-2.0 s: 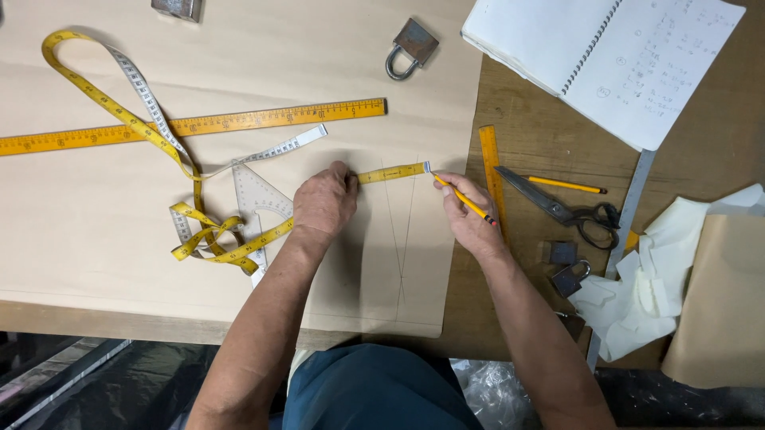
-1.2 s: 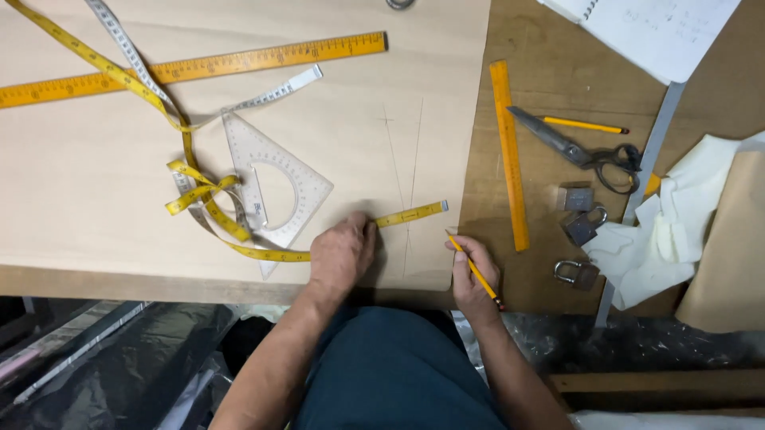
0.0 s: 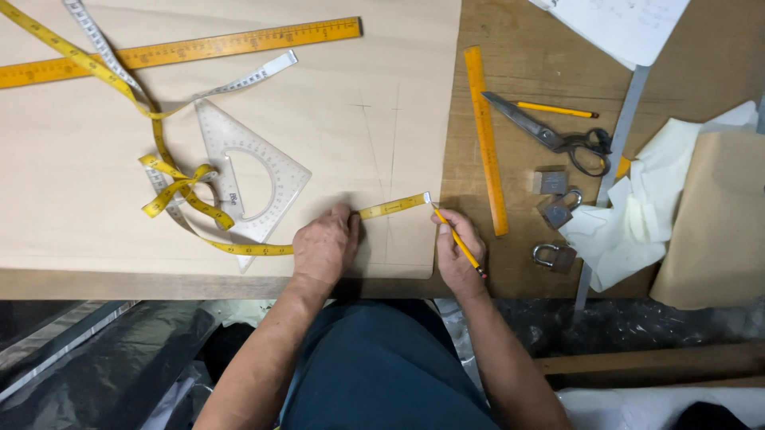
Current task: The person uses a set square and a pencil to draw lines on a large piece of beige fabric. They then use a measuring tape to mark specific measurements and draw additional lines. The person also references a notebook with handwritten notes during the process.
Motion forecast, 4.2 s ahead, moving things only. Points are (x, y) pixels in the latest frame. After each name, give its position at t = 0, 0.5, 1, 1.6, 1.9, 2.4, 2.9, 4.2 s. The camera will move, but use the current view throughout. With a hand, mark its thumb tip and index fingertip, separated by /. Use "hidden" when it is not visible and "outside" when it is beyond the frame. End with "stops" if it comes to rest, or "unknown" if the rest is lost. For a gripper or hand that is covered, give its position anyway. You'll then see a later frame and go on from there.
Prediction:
yellow and white measuring tape: (171, 173) (172, 174) (157, 137) (166, 165) stops
yellow pencil: (459, 241) (454, 240) (490, 211) (438, 229) (318, 257) (335, 273) (372, 281) (403, 129)
short orange ruler: (486, 141) (486, 141) (485, 131) (404, 155) (395, 163) (426, 151) (430, 149) (431, 147)
left hand: (359, 219)/(344, 228) (358, 219)/(343, 229) (240, 168)/(222, 179) (296, 257)/(290, 223) (317, 281)/(317, 258) (353, 286)/(344, 279) (379, 292)/(378, 274) (415, 139)/(407, 117)
right hand: (446, 225)/(440, 212) (442, 221)/(435, 208) (487, 198)/(503, 180) (424, 211)/(434, 194) (338, 255)/(311, 220) (432, 212)/(421, 136) (439, 212)/(430, 134) (437, 210)/(428, 135)

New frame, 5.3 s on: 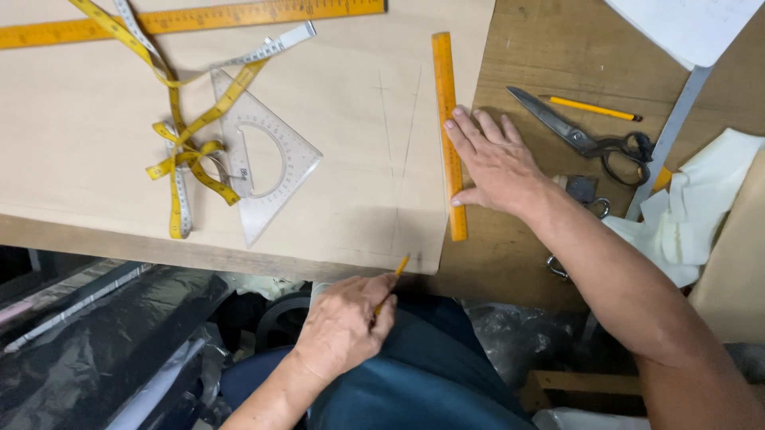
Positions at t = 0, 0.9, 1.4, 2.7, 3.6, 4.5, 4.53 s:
yellow pencil: (392, 283) (285, 285) (409, 315) (400, 299) (423, 259) (461, 296) (467, 293)
short orange ruler: (449, 136) (418, 226) (404, 229) (403, 212) (404, 212) (443, 192) (456, 190)
left hand: (389, 299)/(395, 280) (280, 300)/(289, 277) (370, 313)/(380, 289) (392, 264)/(405, 201) (389, 262)/(404, 200) (339, 259)/(336, 223) (327, 258)/(322, 225)
right hand: (451, 207)/(449, 121) (412, 243)/(414, 240) (404, 283)/(411, 271) (383, 287)/(391, 260) (409, 243)/(408, 223) (438, 284)/(430, 280) (449, 281)/(441, 277)

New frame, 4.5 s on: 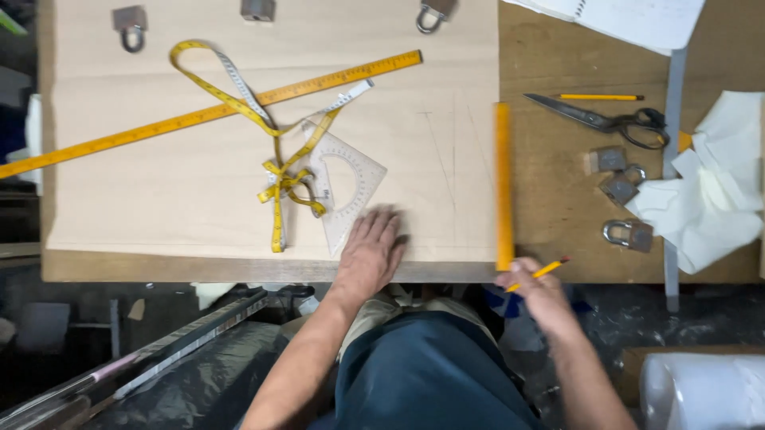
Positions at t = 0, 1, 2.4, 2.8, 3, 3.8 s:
yellow and white measuring tape: (280, 161) (258, 137) (215, 84) (231, 81) (233, 79) (236, 89)
yellow pencil: (537, 275) (338, 226) (377, 136) (430, 130) (387, 131) (403, 126)
short orange ruler: (503, 186) (524, 172) stops
clear plastic set square: (342, 183) (339, 183) (251, 174) stops
left hand: (406, 246)/(398, 217) (247, 166)/(252, 152) (305, 156)/(315, 157) (291, 125)/(287, 133) (313, 124)/(307, 130) (318, 117)/(311, 120)
right hand: (516, 265)/(507, 266) (342, 238)/(355, 211) (356, 127)/(352, 132) (414, 133)/(416, 134) (391, 141)/(399, 120) (400, 134)/(420, 117)

